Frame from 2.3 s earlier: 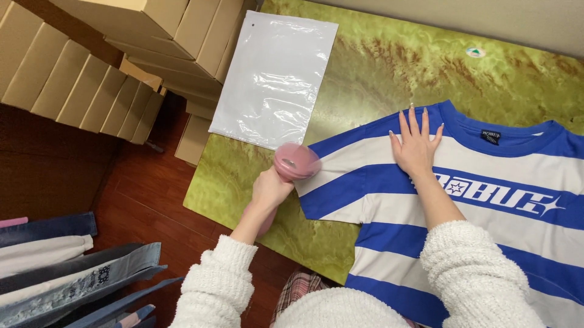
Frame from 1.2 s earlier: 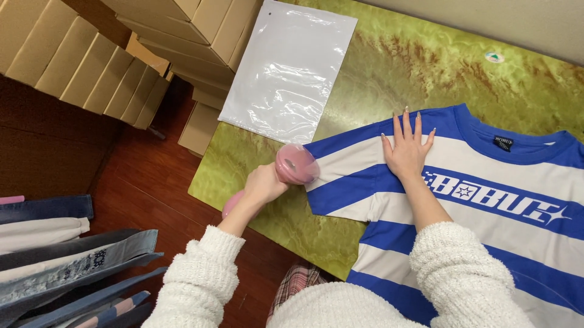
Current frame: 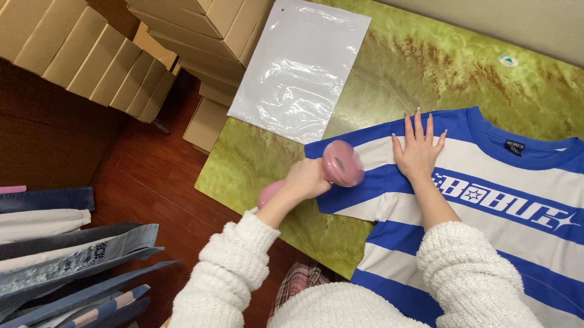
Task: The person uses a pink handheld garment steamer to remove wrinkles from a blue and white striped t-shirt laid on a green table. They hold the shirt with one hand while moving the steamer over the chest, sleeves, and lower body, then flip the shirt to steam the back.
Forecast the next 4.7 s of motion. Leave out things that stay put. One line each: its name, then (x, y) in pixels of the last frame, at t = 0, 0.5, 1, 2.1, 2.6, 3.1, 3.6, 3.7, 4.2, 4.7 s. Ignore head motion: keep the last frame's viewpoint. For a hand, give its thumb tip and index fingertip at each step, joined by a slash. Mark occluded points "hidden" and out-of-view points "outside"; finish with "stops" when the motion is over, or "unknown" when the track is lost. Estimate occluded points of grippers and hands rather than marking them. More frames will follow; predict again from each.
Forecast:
pink handheld garment steamer: (332, 169) (295, 173) (350, 160) (347, 158) (311, 163) (329, 175) (319, 182) (341, 186) (315, 194) (346, 197)
left hand: (329, 183)/(325, 174) (291, 188)/(287, 181) (346, 173)/(343, 168) (358, 171)/(344, 162) (309, 178)/(306, 172) (325, 188)/(323, 180) (317, 199)/(313, 193) (339, 202)/(334, 194) (312, 207)/(308, 199) (342, 214)/(337, 203)
right hand: (393, 135)/(406, 116) (393, 135)/(407, 116) (393, 135)/(407, 116) (393, 135)/(407, 117) (393, 134)/(406, 116) (392, 134)/(407, 117) (394, 133)/(408, 114) (393, 137)/(407, 117) (392, 183)/(405, 163) (391, 183)/(405, 162)

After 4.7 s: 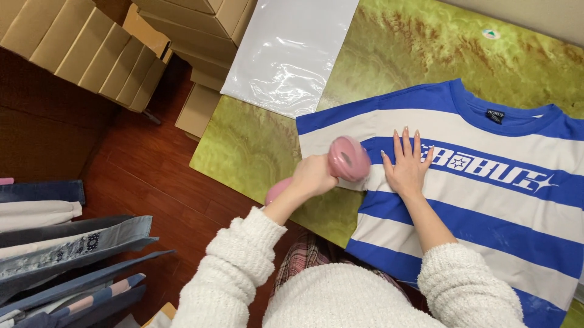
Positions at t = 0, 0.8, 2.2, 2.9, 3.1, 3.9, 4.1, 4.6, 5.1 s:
pink handheld garment steamer: (339, 164) (294, 166) (339, 178) (321, 172) (364, 172) (292, 184) (309, 189) (394, 227) (438, 297)
left hand: (335, 180)/(331, 172) (293, 179)/(288, 173) (337, 192)/(332, 185) (320, 188)/(317, 181) (357, 188)/(355, 178) (290, 200)/(288, 200) (314, 207)/(312, 209) (390, 250)/(393, 226) (394, 243)/(404, 237)
right hand: (382, 153)/(394, 132) (382, 153)/(393, 134) (382, 153)/(393, 134) (384, 151)/(394, 133) (388, 150)/(396, 132) (386, 150)/(394, 132) (408, 143)/(404, 139) (388, 236)/(399, 219) (410, 284)/(439, 286)

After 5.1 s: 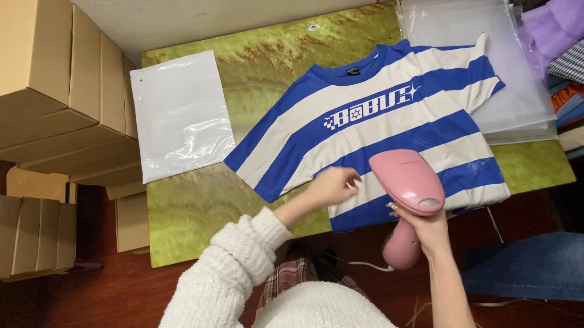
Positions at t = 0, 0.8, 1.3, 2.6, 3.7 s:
pink handheld garment steamer: (408, 200) (404, 198) (391, 180) (413, 184) (409, 187)
blue and white striped t-shirt: (388, 135) (388, 142) (374, 136) (387, 132) (386, 128)
left hand: (356, 190)/(359, 182) (294, 101)/(287, 104) (286, 71)/(282, 73) (277, 108)/(264, 115) (247, 138)/(241, 143)
right hand: (385, 207)/(404, 193) (393, 214)/(413, 188) (381, 195)/(401, 171) (410, 204)/(419, 174) (404, 205)/(413, 173)

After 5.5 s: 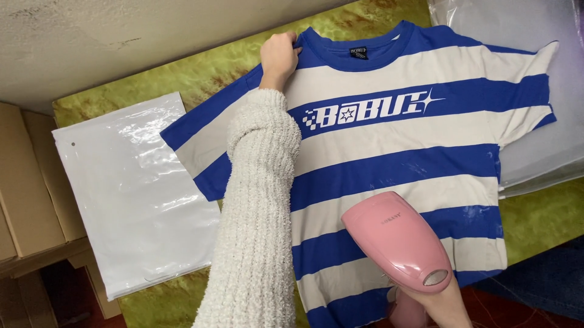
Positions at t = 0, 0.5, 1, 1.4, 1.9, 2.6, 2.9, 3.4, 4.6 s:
pink handheld garment steamer: hidden (394, 243) (328, 206) (320, 211) (344, 276) (327, 240) (339, 268) (357, 290) (363, 319)
left hand: (301, 50)/(294, 49) (304, 107)/(296, 84) (291, 142)/(290, 115) (290, 143)/(291, 116) (289, 139)/(291, 112) (303, 163)/(302, 136) stops

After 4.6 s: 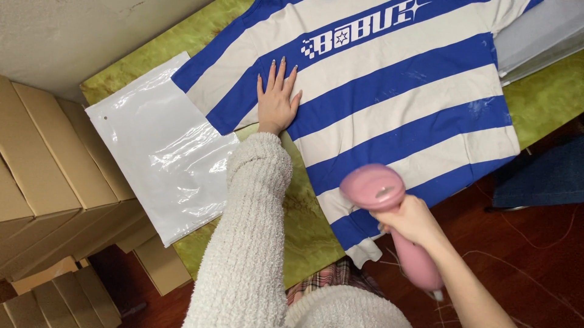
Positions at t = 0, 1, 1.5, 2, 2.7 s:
pink handheld garment steamer: (383, 206) (394, 240) (340, 155) (379, 225) (357, 154)
right hand: (372, 213)/(379, 222) (383, 245)/(386, 251) (335, 164)/(338, 175) (369, 232)/(375, 243) (347, 164)/(354, 169)

